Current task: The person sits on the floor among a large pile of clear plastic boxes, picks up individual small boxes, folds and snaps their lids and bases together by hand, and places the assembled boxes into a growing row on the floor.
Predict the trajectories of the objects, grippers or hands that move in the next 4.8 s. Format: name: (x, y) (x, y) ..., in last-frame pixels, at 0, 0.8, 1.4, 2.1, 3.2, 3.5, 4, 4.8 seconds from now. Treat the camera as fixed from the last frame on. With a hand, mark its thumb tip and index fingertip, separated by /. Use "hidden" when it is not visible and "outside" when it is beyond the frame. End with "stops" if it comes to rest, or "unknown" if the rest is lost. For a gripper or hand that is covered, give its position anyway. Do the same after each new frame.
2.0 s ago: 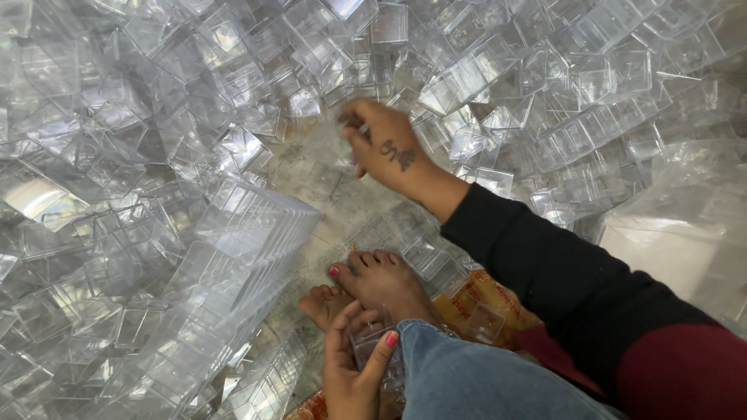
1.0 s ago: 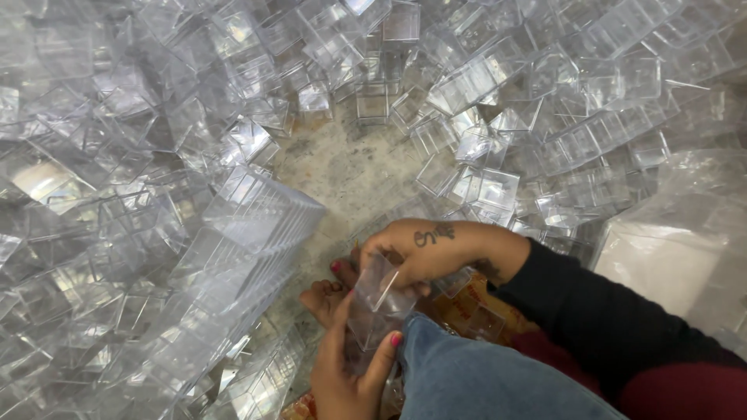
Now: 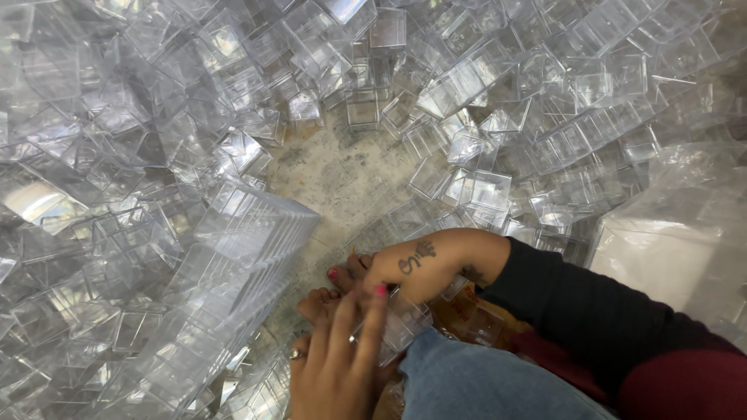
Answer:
short stack of nested clear boxes: (391, 327) (324, 314) (355, 297) (372, 299) (420, 282) (408, 275) (402, 282) hidden
left hand: (400, 360)/(371, 292) (355, 325)/(300, 285) (403, 310)/(283, 268) (414, 304)/(336, 257) (425, 311)/(386, 283) (415, 296)/(366, 267) (416, 298)/(364, 264) (392, 303)/(378, 292)
right hand: (396, 316)/(368, 311) (388, 168)/(385, 132) (385, 314)/(336, 241) (413, 239)/(387, 166) (431, 313)/(405, 262) (422, 299)/(401, 252) (405, 310)/(401, 247) (353, 206)/(304, 154)

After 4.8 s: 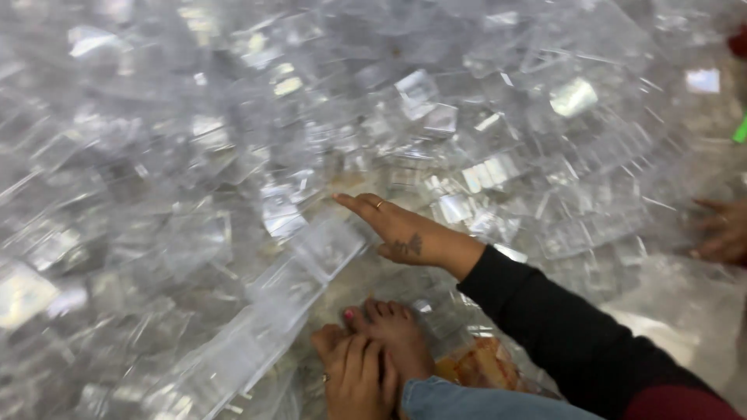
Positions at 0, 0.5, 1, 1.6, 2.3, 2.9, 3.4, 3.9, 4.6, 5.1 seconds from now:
short stack of nested clear boxes: hidden hidden (368, 342) (384, 354) (365, 401) outside (400, 418) (415, 343) (423, 366) outside
clear square plastic box: hidden hidden hidden (395, 281) (426, 271) (448, 262) (465, 254) (446, 261) (448, 271) (494, 256)
left hand: (387, 358)/(377, 344) (369, 371)/(363, 353) (336, 328)/(365, 302) (379, 356)/(371, 312) (288, 339)/(322, 333) outside/(318, 403) outside/(385, 380) (442, 379)/(381, 318) (462, 393)/(400, 319) outside
right hand: (376, 252)/(345, 198) (421, 264)/(416, 255) (412, 291)/(387, 291) (416, 305)/(417, 285) (427, 296)/(427, 243) (439, 320)/(426, 273) (447, 284)/(455, 225) (427, 300)/(428, 229) (441, 317)/(436, 238) (483, 297)/(485, 222)

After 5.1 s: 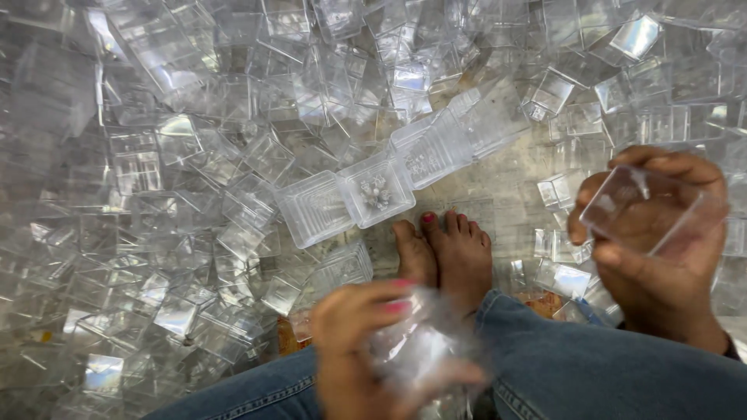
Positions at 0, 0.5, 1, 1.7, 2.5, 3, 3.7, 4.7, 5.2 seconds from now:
short stack of nested clear boxes: (420, 348) (320, 316) (337, 306) (332, 317) stops
clear square plastic box: (642, 212) (616, 209) (553, 215) hidden hidden hidden hidden hidden hidden
small clear plastic box: hidden hidden hidden hidden (481, 343) (467, 322) (457, 333) stops
clear plastic cube box: hidden hidden hidden hidden hidden (507, 245) (539, 195) (511, 116) (514, 115)
left hand: (490, 381)/(401, 301) (361, 340)/(296, 292) (428, 372)/(412, 331) (477, 372)/(476, 342) (497, 348)/(492, 304) (488, 344)/(465, 297) (486, 346)/(456, 304) (474, 345)/(449, 299) (476, 347)/(451, 303)
right hand: (603, 249)/(650, 171) (577, 243)/(619, 177) (518, 230)/(526, 183) (547, 328)/(522, 277) (509, 311)/(480, 253) (523, 280)/(529, 266) (535, 215)/(568, 166) (510, 147)/(535, 77) (523, 138)/(534, 91)

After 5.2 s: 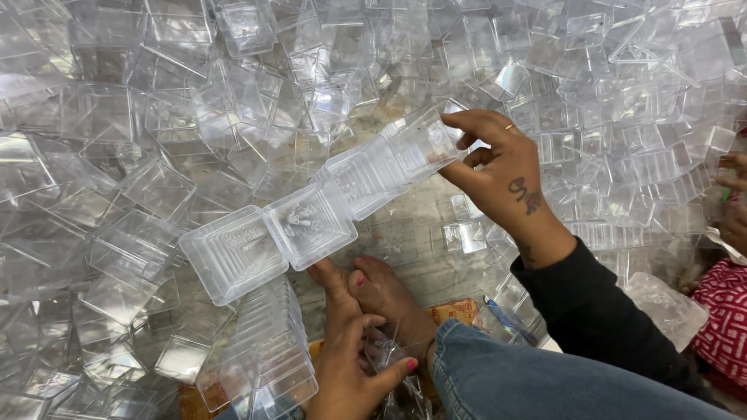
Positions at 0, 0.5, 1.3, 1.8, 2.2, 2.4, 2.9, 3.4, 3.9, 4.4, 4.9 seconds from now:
tiny clear plastic box: hidden (464, 238) (434, 247) (394, 240) hidden hidden hidden hidden hidden hidden hidden
small clear plastic lid: hidden hidden hidden hidden hidden hidden hidden hidden (444, 262) (456, 266) (462, 235)
left hand: (410, 365)/(380, 324) (414, 361)/(380, 323) (413, 362)/(382, 319) (411, 363)/(383, 321) (411, 359)/(368, 295) (409, 358)/(374, 301) (413, 363)/(383, 322) (414, 363)/(382, 323) (414, 365)/(382, 319) (414, 363)/(382, 318) (415, 364)/(381, 325)
right hand: (437, 160)/(441, 118) (470, 198)/(485, 163) (433, 270)/(436, 221) (394, 259)/(394, 223) (388, 261)/(373, 227) (377, 257)/(355, 236) (413, 226)/(424, 197) (478, 191)/(474, 182) (436, 274)/(435, 259) (469, 256)/(457, 252) (461, 229)/(457, 218)

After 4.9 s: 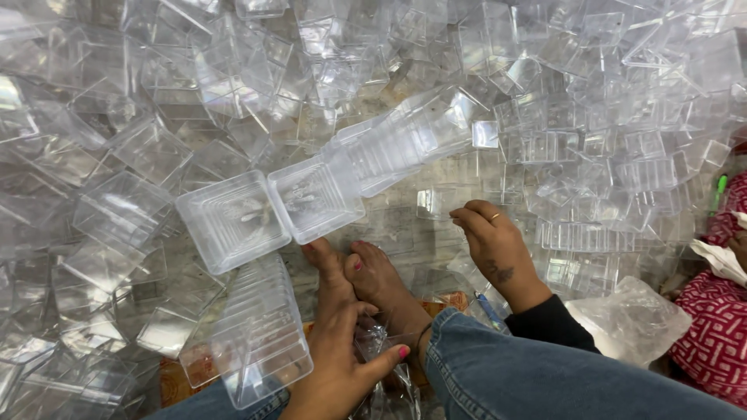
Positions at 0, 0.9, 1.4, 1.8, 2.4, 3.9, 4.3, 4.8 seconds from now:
small clear plastic box: (377, 338) (372, 338) (372, 337) (374, 336) (364, 327) (370, 351) stops
small clear plastic box: hidden (492, 157) (456, 124) (445, 122) (453, 122) (453, 122) hidden hidden
small clear plastic box: hidden hidden hidden hidden hidden (429, 203) (511, 119) (471, 106)
left hand: (402, 352)/(370, 311) (397, 348)/(368, 313) (400, 347)/(358, 264) (402, 346)/(358, 271) (388, 340)/(366, 303) (364, 374)/(371, 315) (371, 370)/(366, 315) (359, 376)/(365, 316)
right hand: (458, 222)/(454, 210) (505, 179)/(504, 171) (492, 147)/(474, 142) (466, 155)/(445, 138) (389, 245)/(377, 229) (425, 205)/(424, 184) (345, 256)/(345, 243) (343, 260)/(342, 244)

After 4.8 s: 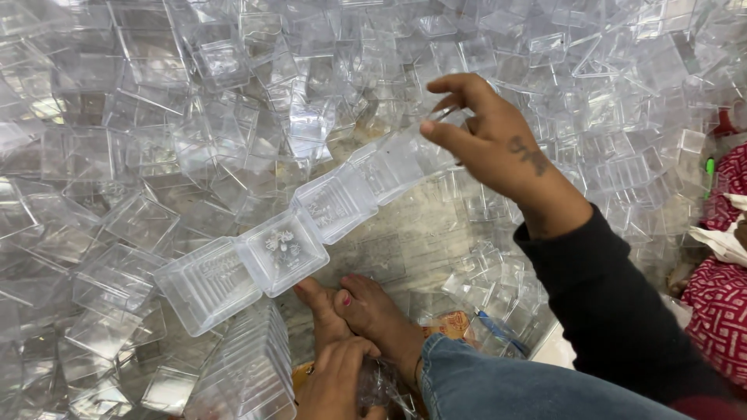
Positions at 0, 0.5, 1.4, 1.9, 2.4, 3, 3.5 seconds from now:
left hand: (371, 410)/(371, 348) (370, 409)/(370, 349) (363, 397)/(340, 362) (342, 342)/(314, 314) (342, 335)/(313, 304) (369, 340)/(337, 308) (363, 346)/(362, 326)
right hand: (339, 294)/(341, 277) (330, 292)/(329, 289) (432, 236)/(432, 198) (476, 176)/(511, 134) (519, 188)/(513, 182) (450, 243)/(442, 213) (404, 231)/(385, 185)

